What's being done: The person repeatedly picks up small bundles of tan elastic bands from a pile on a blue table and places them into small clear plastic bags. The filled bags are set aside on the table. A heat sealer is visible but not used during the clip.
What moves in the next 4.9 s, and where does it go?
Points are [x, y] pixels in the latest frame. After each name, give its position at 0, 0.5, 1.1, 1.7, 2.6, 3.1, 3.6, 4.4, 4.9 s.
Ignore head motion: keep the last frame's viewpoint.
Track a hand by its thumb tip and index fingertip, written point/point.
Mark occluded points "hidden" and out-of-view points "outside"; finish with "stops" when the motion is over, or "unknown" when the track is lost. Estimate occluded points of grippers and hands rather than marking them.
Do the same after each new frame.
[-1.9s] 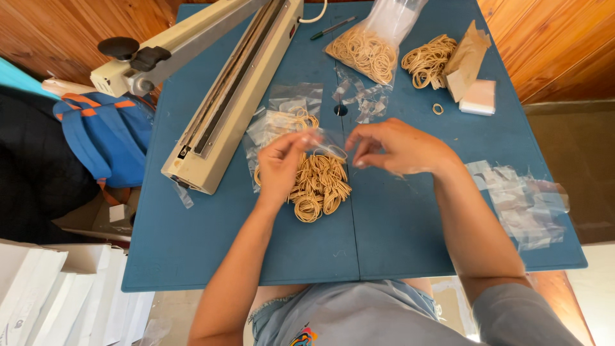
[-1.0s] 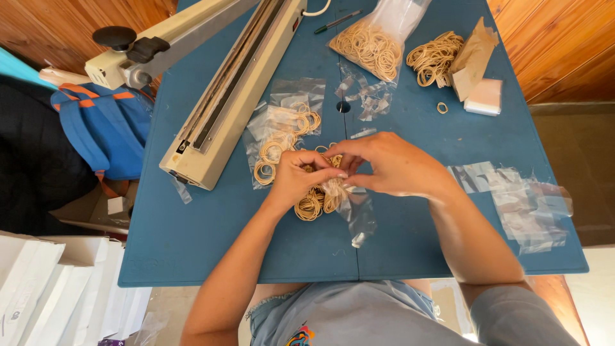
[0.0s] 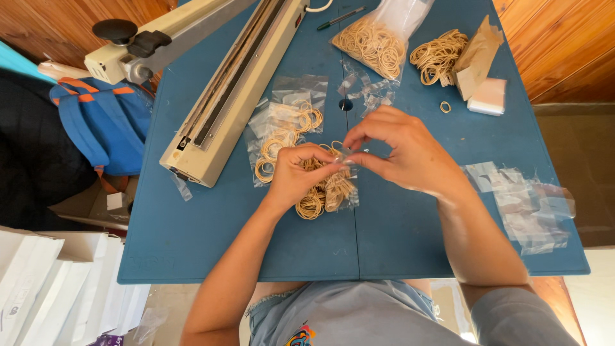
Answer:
small clear plastic bag: [341, 181] [339, 177] [328, 167] [335, 180] [373, 175] [334, 153] [287, 135] [298, 138] [298, 138]
left hand: [343, 164]/[341, 161] [341, 160]/[335, 162] [348, 161]/[341, 138] [348, 184]/[355, 174] [372, 190]/[389, 152] [351, 161]/[352, 152] [314, 128]/[304, 123] [325, 135]/[316, 128] [325, 136]/[316, 129]
right hand: [350, 158]/[345, 148] [360, 146]/[358, 145] [355, 152]/[346, 158] [337, 203]/[327, 186] [365, 221]/[373, 194] [357, 169]/[336, 148] [339, 145]/[332, 144] [342, 161]/[340, 159] [339, 173]/[342, 169]

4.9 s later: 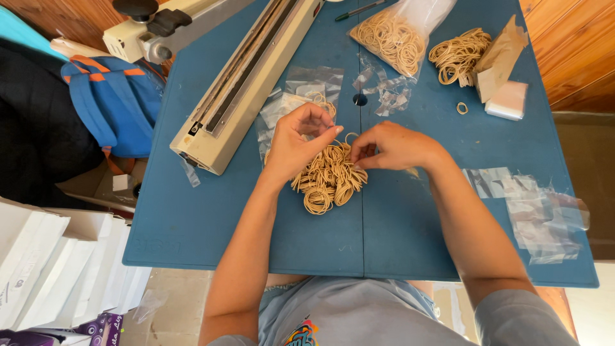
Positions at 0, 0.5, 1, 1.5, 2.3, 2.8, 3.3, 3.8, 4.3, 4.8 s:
small clear plastic bag: [312, 131] [306, 127] [306, 128] [304, 128] [345, 156] [362, 164] [363, 163] [365, 168] stops
small bundle of tan elastic bands: hidden [359, 149] [371, 135] [379, 133] [401, 128] [376, 142] [387, 132] [378, 149] [370, 161] [362, 165]
left hand: [340, 130]/[331, 123] [334, 125]/[326, 120] [335, 126]/[326, 121] [334, 125]/[325, 119] [374, 161]/[361, 156] [385, 173]/[391, 143] [384, 170]/[375, 165] [385, 179]/[388, 166] [390, 181]/[382, 178] [383, 178]/[362, 176]
right hand: [351, 169]/[354, 166] [363, 136]/[353, 137] [352, 144]/[352, 143] [318, 149]/[324, 145] [410, 124]/[408, 111] [380, 143]/[375, 132] [382, 135]/[384, 126] [374, 154]/[366, 146] [380, 152]/[368, 150] [378, 165]/[366, 166]

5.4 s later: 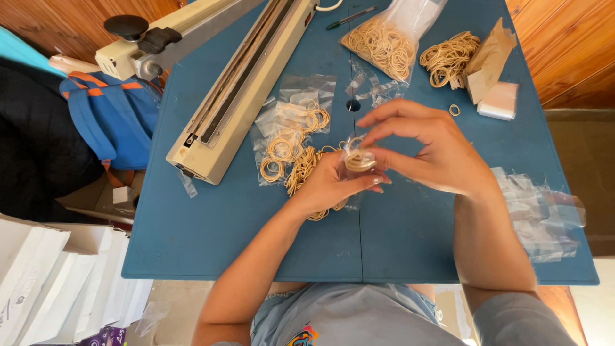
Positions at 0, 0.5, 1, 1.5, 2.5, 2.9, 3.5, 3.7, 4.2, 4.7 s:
small clear plastic bag: [356, 173] [353, 176] [366, 148] [379, 151] [347, 154] [366, 130] [386, 127] [377, 141] [357, 147] [285, 108]
small bundle of tan elastic bands: [359, 161] [353, 166] [369, 143] [376, 160] [345, 168] [366, 133] [388, 137] [376, 154] [353, 160] [281, 130]
left hand: [379, 184]/[385, 167] [378, 180]/[384, 165] [303, 142]/[349, 113] [328, 145]/[354, 124] [352, 151]/[343, 142] [329, 132]/[328, 104] [320, 126]/[326, 110] [325, 131]/[329, 111] [367, 160]/[367, 144] [279, 109]/[277, 100]
right hand: [369, 156]/[364, 146] [366, 164]/[358, 160] [388, 150]/[380, 146] [401, 131]/[392, 131] [358, 158]/[352, 138] [375, 131]/[368, 127] [383, 132]/[388, 121] [383, 130]/[386, 119] [363, 139]/[364, 131] [412, 102]/[417, 97]

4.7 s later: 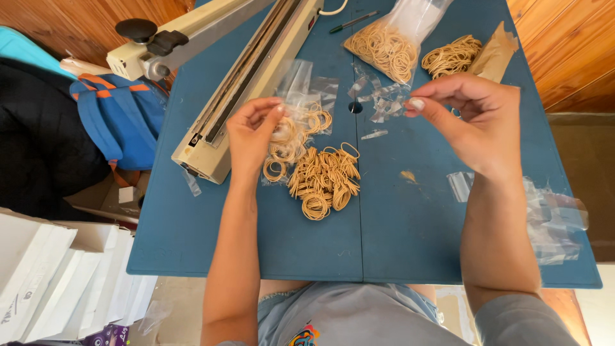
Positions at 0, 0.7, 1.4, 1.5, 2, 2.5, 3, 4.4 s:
small clear plastic bag: [288, 108] [297, 120] [289, 135] stops
small bundle of tan elastic bands: [284, 130] [283, 142] [282, 155] stops
small clear plastic bag: [462, 186] [462, 186] [462, 186] [493, 191] [480, 198] [388, 194] [333, 137] [337, 160]
left hand: [282, 110]/[281, 100] [300, 118]/[298, 112] [355, 150]/[349, 150] [355, 148]/[349, 149] [353, 147]/[350, 149] [372, 168]/[367, 155] [339, 131]/[341, 123] [359, 156]/[364, 136]
right hand: [412, 102]/[418, 97] [434, 111]/[440, 106] [465, 190]/[460, 167] [459, 194]/[456, 166] [450, 189]/[449, 172] [392, 150]/[387, 144] [333, 126]/[346, 127] [336, 174]/[341, 179]

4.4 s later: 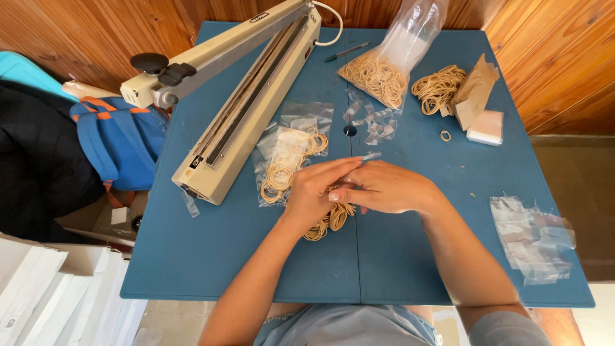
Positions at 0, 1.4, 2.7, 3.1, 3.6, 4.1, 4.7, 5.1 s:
small clear plastic bag: [338, 186] [308, 164] [344, 180] [343, 181] [338, 176] [346, 177] stops
small bundle of tan elastic bands: hidden hidden [402, 181] [380, 183] [386, 157] [390, 159] [379, 159] [370, 155]
large bunch of tan elastic bands: [329, 210] [329, 210] [376, 192] [369, 200] [358, 201] stops
left hand: [355, 178]/[359, 159] [320, 169]/[316, 168] [367, 179]/[367, 169] [358, 180]/[362, 174] [351, 180]/[353, 170] [362, 181]/[363, 168] [358, 172]/[364, 163] [359, 174]/[361, 165]
right hand: [334, 196]/[338, 200] [347, 181]/[348, 178] [392, 168]/[387, 166] [369, 176]/[368, 173] [389, 145]/[384, 142] [390, 168]/[384, 141] [375, 161]/[372, 152] [369, 148]/[350, 142]

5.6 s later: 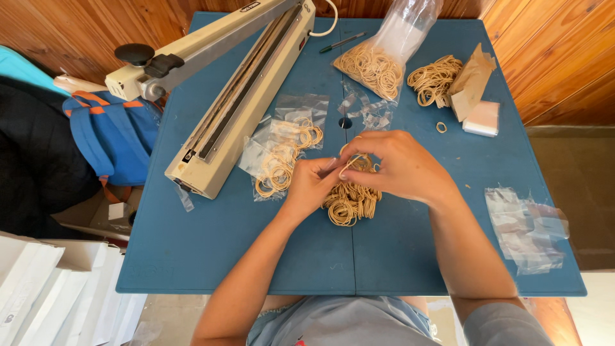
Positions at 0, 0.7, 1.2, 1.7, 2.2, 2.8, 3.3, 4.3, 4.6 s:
small clear plastic bag: [332, 171] [333, 169] [329, 171] [335, 177] [341, 185] [349, 193] [354, 197] [348, 203] [346, 202]
small bundle of tan elastic bands: [358, 167] [368, 146] [364, 157] [360, 181] [363, 183] [377, 189] [372, 182] [367, 182] [364, 191]
left hand: [345, 168]/[348, 163] [346, 158]/[349, 151] [343, 160]/[349, 152] [347, 173]/[355, 165] [362, 188]/[364, 168] [365, 199]/[368, 190] [369, 207]/[361, 206] [375, 213]/[373, 208] [374, 212]/[374, 203]
right hand: [346, 174]/[341, 167] [377, 155]/[352, 143] [350, 164]/[340, 156] [353, 182]/[343, 183] [355, 184]/[348, 186] [366, 194]/[361, 198] [367, 184]/[364, 190] [359, 191]/[349, 182] [360, 182]/[348, 191]

